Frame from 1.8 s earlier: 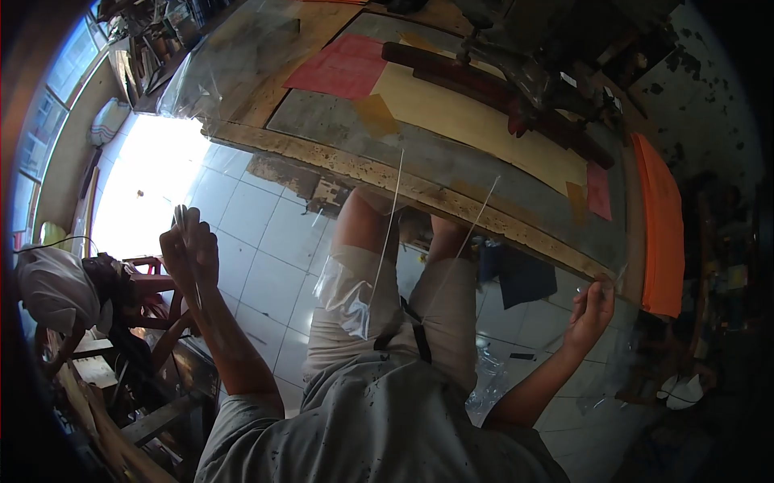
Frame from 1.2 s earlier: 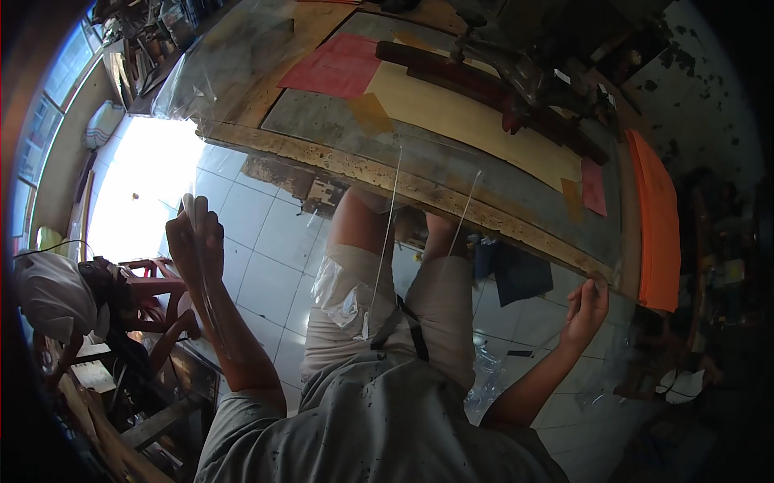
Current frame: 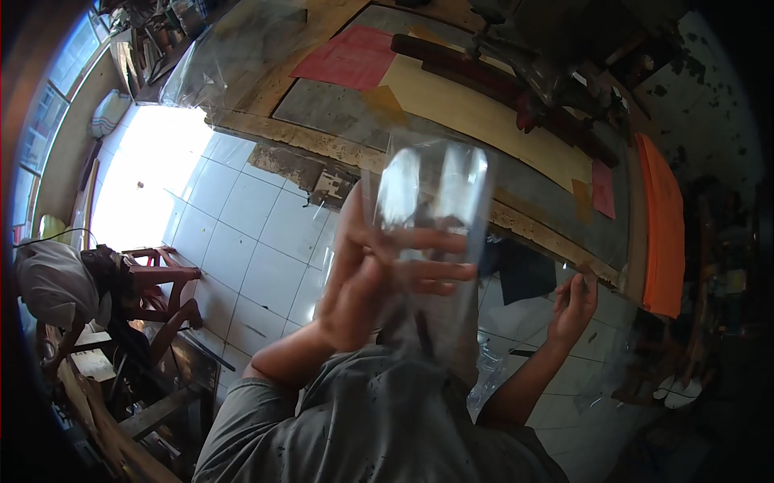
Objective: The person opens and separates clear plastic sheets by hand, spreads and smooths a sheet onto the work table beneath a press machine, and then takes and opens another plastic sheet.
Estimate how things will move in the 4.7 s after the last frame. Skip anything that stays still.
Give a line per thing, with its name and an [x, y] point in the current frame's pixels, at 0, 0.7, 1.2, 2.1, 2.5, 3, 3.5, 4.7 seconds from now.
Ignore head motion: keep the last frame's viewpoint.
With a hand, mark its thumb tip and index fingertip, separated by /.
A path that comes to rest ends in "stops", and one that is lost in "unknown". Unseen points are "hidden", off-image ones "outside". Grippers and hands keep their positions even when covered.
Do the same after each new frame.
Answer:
clear plastic sheet: [445, 235] [453, 256] [543, 264] [540, 287] [535, 365] [534, 353] [513, 333] [539, 353]
left hand: [366, 253]/[397, 247] [512, 344]/[528, 318] [466, 270]/[466, 250] [436, 256]/[452, 278] [513, 289]/[512, 313] [478, 304]/[460, 337] [491, 261]/[482, 293] [516, 345]/[486, 317]
right hand: [581, 274]/[577, 263] [528, 305]/[538, 279] [603, 315]/[622, 300] [528, 335]/[524, 320] [500, 443]/[501, 404] [553, 356]/[576, 348] [567, 354]/[577, 348] [578, 355]/[583, 349]

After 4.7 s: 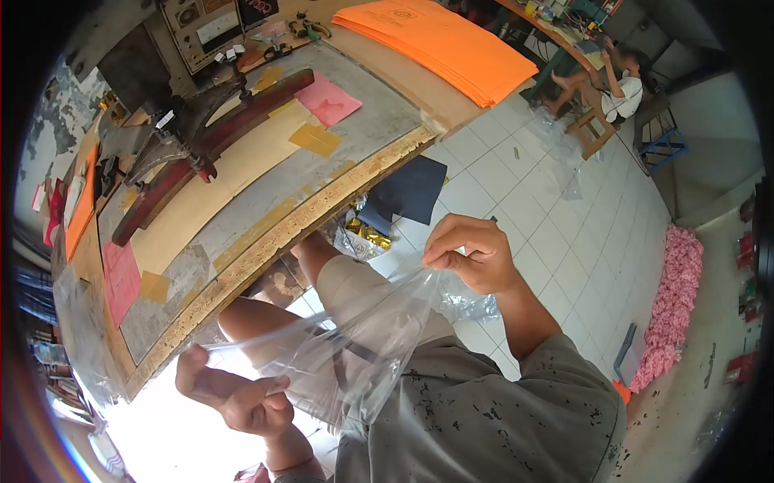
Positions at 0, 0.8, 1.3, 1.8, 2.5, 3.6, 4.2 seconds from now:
clear plastic sheet: [351, 338] [376, 322] [379, 323] [376, 323] [375, 325] [342, 324] [336, 327]
left hand: [276, 390]/[269, 374] [352, 319]/[346, 308] [349, 327]/[344, 316] [346, 324]/[344, 312] [346, 321]/[340, 310] [302, 343]/[297, 342] [302, 349]/[292, 346]
right hand: [429, 262]/[423, 255] [372, 331]/[349, 290] [367, 325]/[353, 302] [362, 322]/[352, 301] [355, 318]/[342, 297] [353, 262]/[345, 253] [349, 265]/[344, 262]

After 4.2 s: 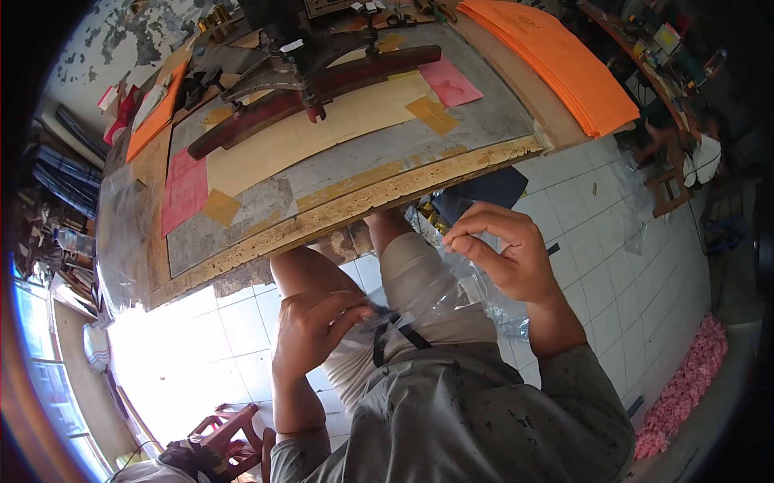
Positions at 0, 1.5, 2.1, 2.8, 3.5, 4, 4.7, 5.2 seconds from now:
clear plastic sheet: [417, 299] [437, 278] [439, 289] [435, 297] [433, 293] [432, 292] [415, 297] [403, 297]
left hand: [369, 311]/[359, 306] [354, 306]/[344, 299] [370, 320]/[357, 298] [407, 345]/[413, 336] [406, 325]/[411, 322] [409, 323]/[415, 317] [401, 285]/[391, 276] [391, 286]/[381, 277]
right hand: [455, 244]/[450, 240] [450, 284]/[448, 280] [437, 303]/[437, 313] [415, 339]/[404, 354] [426, 324]/[410, 343] [424, 324]/[411, 336] [436, 276]/[442, 255] [425, 291]/[428, 271]

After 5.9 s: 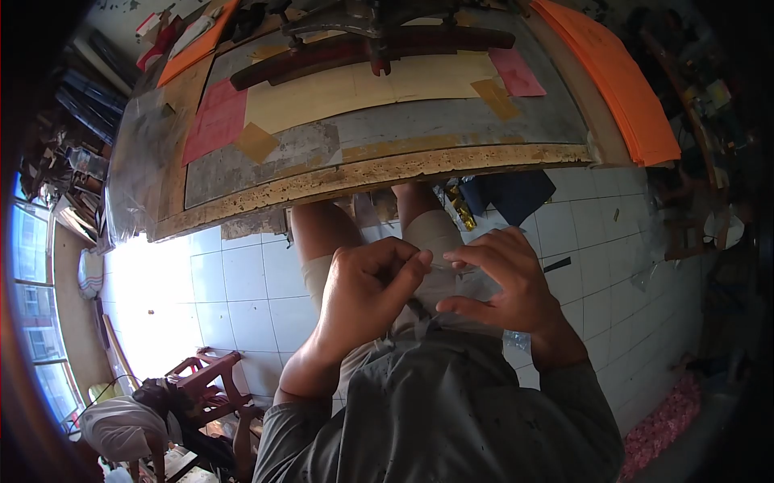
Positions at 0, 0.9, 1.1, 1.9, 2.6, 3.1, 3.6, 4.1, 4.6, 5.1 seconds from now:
clear plastic sheet: [438, 284] [436, 279] [436, 282] [448, 282] [495, 276] [500, 271] [490, 275] [485, 264] [469, 224] [439, 169]
left hand: [425, 256]/[417, 265] [425, 264]/[427, 270] [425, 268]/[422, 280] [424, 258]/[419, 282] [486, 288]/[484, 270] [479, 275]/[496, 258] [470, 277]/[495, 257] [453, 274]/[438, 265] [352, 225]/[351, 211] [303, 173]/[295, 140]
right hand: [443, 305]/[454, 261] [465, 282]/[462, 270] [459, 287]/[458, 273] [470, 289]/[468, 273] [476, 300]/[497, 234] [506, 284]/[517, 241] [502, 272]/[511, 253] [527, 243]/[530, 236] [567, 165]/[557, 156] [555, 117]/[546, 112]

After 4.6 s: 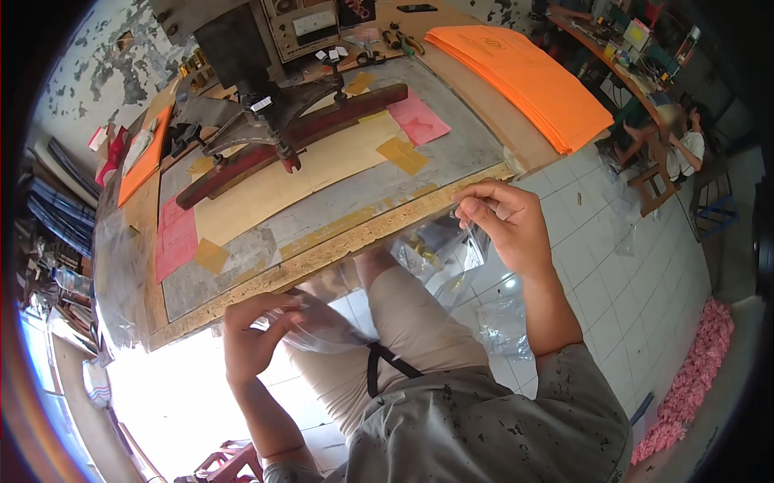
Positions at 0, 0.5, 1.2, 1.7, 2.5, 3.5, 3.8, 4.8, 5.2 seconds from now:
clear plastic sheet: [387, 290] [349, 251] [322, 226] [326, 232] [323, 224] [327, 222] [330, 231] [331, 281] [337, 290]
left hand: [297, 315]/[293, 304] [249, 281]/[236, 254] [238, 219]/[230, 197] [230, 219]/[237, 200] [237, 215]/[234, 218] [239, 216]/[243, 210] [234, 218]/[235, 222] [242, 280]/[249, 258] [241, 291]/[232, 250]
right hand: [463, 204]/[454, 199] [440, 163]/[433, 161] [374, 133]/[377, 131] [376, 133]/[379, 132] [379, 133]/[377, 126] [384, 139]/[377, 136] [386, 152]/[378, 147] [431, 197]/[446, 189] [437, 190]/[447, 180]

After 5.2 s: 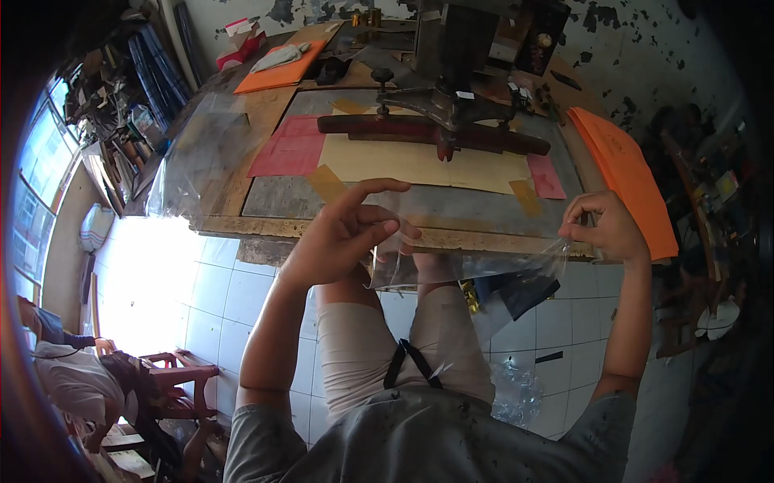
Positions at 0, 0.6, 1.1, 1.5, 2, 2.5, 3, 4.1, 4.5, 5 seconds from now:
clear plastic sheet: [466, 268] [472, 272] [475, 264] [477, 265] [476, 265] [469, 260] [468, 254] [475, 247] [463, 233] [459, 230]
left hand: [391, 224]/[401, 187] [391, 235]/[400, 203] [397, 243]/[407, 221] [403, 232]/[409, 212] [398, 222]/[404, 212] [377, 207]/[382, 197] [365, 201]/[367, 191] [355, 192]/[358, 182] [371, 173]/[371, 160] [373, 168]/[373, 156]
right hand: [563, 235]/[572, 232] [560, 239]/[569, 233] [560, 227]/[570, 224] [564, 224]/[572, 223] [563, 234]/[570, 230] [560, 230]/[568, 227] [552, 217]/[564, 213] [565, 197]/[584, 190] [552, 175]/[564, 169] [541, 172]/[551, 168]

